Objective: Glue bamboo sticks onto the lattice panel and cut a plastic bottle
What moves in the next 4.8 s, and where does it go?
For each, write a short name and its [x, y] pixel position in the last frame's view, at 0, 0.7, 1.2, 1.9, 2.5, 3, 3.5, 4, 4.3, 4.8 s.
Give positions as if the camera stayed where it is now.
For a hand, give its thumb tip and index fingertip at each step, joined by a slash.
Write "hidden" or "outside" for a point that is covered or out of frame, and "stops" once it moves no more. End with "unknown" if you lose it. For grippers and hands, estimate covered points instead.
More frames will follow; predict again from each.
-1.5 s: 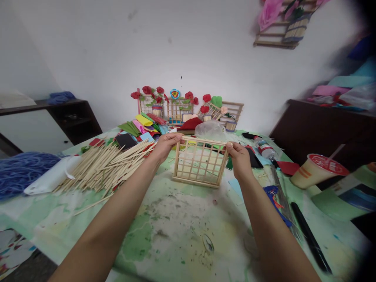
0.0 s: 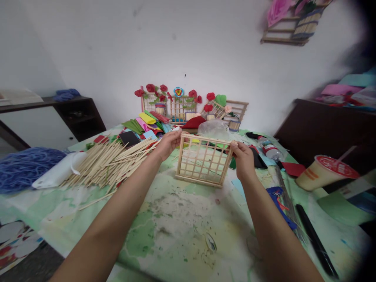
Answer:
bamboo lattice panel: [204, 160] [204, 161] [207, 170] [209, 166] [209, 167] [210, 169] [210, 169] [208, 171] [209, 168] [209, 167]
left hand: [182, 130]/[188, 135] [186, 133]/[188, 137] [188, 134]/[188, 141] [198, 135]/[198, 142] [203, 137]/[199, 143] [207, 138]/[201, 146] [208, 140]/[201, 148] [205, 140]/[199, 147] [200, 138]/[197, 145] [198, 138]/[197, 142]
right hand: [231, 143]/[230, 149] [232, 141]/[230, 149] [234, 140]/[230, 149] [241, 141]/[238, 146] [198, 157]/[196, 157] [200, 159]/[199, 162] [203, 159]/[199, 162] [205, 159]/[201, 161] [237, 142]/[235, 145] [244, 148]/[244, 152]

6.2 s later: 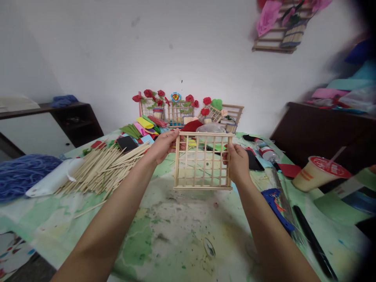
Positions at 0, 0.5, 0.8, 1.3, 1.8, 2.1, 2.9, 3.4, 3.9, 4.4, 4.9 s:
left hand: [181, 129]/[183, 138] [186, 144]/[188, 139] [185, 148]/[186, 139] [187, 141]/[185, 142] [178, 140]/[176, 141] [183, 148]/[185, 142] [185, 145]/[179, 149] [155, 129]/[152, 134] [116, 125]/[114, 134] [177, 145]/[171, 148] [183, 137]/[174, 148]
right hand: [228, 143]/[226, 149] [223, 145]/[221, 151] [223, 145]/[222, 151] [223, 144]/[222, 151] [226, 143]/[224, 150] [224, 144]/[223, 150] [221, 145]/[220, 151] [229, 144]/[226, 150] [233, 146]/[230, 152] [230, 145]/[228, 151] [230, 145]/[228, 152]

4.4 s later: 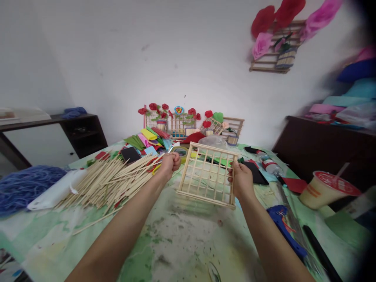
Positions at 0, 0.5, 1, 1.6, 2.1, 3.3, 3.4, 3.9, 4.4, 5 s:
bamboo lattice panel: [209, 175] [210, 177] [209, 176] [204, 179] [202, 182] [203, 178] [202, 178] [202, 179] [201, 185] [199, 188]
left hand: [180, 158]/[174, 162] [187, 151]/[177, 162] [181, 149]/[180, 152] [187, 161]/[185, 158] [188, 160]/[184, 160] [190, 168]/[186, 165] [191, 163]/[186, 164] [184, 159]/[181, 160] unknown
right hand: [233, 159]/[231, 165] [232, 159]/[231, 166] [232, 160]/[230, 165] [224, 161]/[223, 166] [221, 163]/[220, 167] [225, 160]/[223, 165] [224, 161]/[222, 165] [224, 160]/[223, 165] [220, 163]/[220, 167] [218, 163]/[218, 169]

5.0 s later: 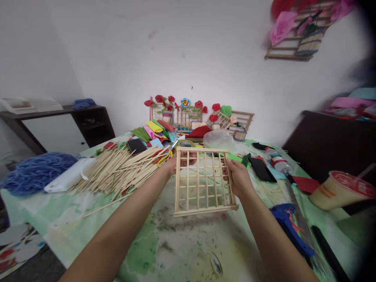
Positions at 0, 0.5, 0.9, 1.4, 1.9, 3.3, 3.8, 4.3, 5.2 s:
bamboo lattice panel: [204, 181] [214, 167] [214, 167] [209, 173] [204, 181] [208, 183] [208, 182] [213, 178] [213, 160]
smartphone with reddish edge: [136, 146] [136, 146] [136, 146] [136, 146] [136, 146] [138, 143] [136, 134] [133, 124] [189, 180]
left hand: [193, 151]/[193, 153] [196, 150]/[198, 155] [198, 153]/[198, 155] [193, 162]/[194, 164] [188, 169]/[191, 169] [144, 143]/[139, 145] unknown
right hand: [225, 158]/[224, 163] [241, 154]/[237, 160] [239, 156]/[236, 162] [227, 168]/[227, 166] [241, 164]/[242, 166] [226, 175]/[224, 179] [227, 174]/[224, 178] [231, 173]/[229, 178] [189, 204]/[186, 190]

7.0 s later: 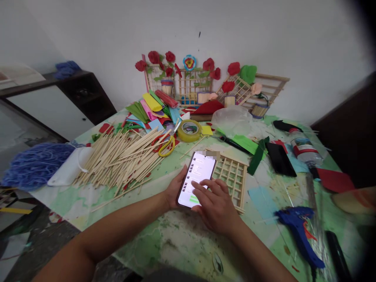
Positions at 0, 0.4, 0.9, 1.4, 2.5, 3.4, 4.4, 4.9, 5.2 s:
smartphone with reddish edge: [197, 180] [195, 180] [194, 178] [193, 177] [203, 152] [207, 160] [207, 160] [204, 156] [205, 157]
left hand: [187, 166]/[210, 175] [185, 165]/[209, 173] [184, 164]/[208, 173] [183, 163]/[206, 170] [197, 136]/[218, 140] [200, 145]/[220, 151] [200, 145]/[220, 150] [197, 142]/[219, 149] [197, 142]/[218, 148]
right hand: [192, 206]/[191, 193] [199, 202]/[197, 193] [200, 201]/[197, 194] [204, 192]/[202, 184] [216, 162]/[209, 157] [225, 158]/[218, 151] [216, 169]/[211, 167] [222, 167]/[217, 166] [219, 166]/[214, 165]

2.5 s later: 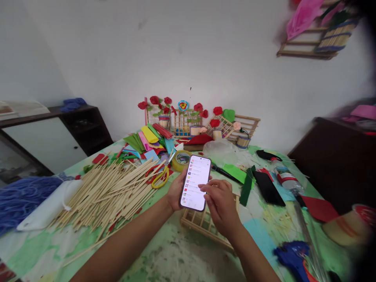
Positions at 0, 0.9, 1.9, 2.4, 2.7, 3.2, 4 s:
smartphone with reddish edge: [196, 183] [200, 191] stops
left hand: [189, 168]/[209, 171] [193, 176]/[211, 181] [192, 176]/[211, 181] [190, 173]/[210, 179] [190, 173]/[209, 178] [190, 174]/[208, 178] [191, 176]/[209, 181]
right hand: [207, 193]/[200, 189] [215, 190]/[208, 182] [208, 201]/[203, 198] [213, 199]/[208, 197] [210, 198]/[206, 196] [213, 194]/[207, 191] [213, 194]/[208, 191]

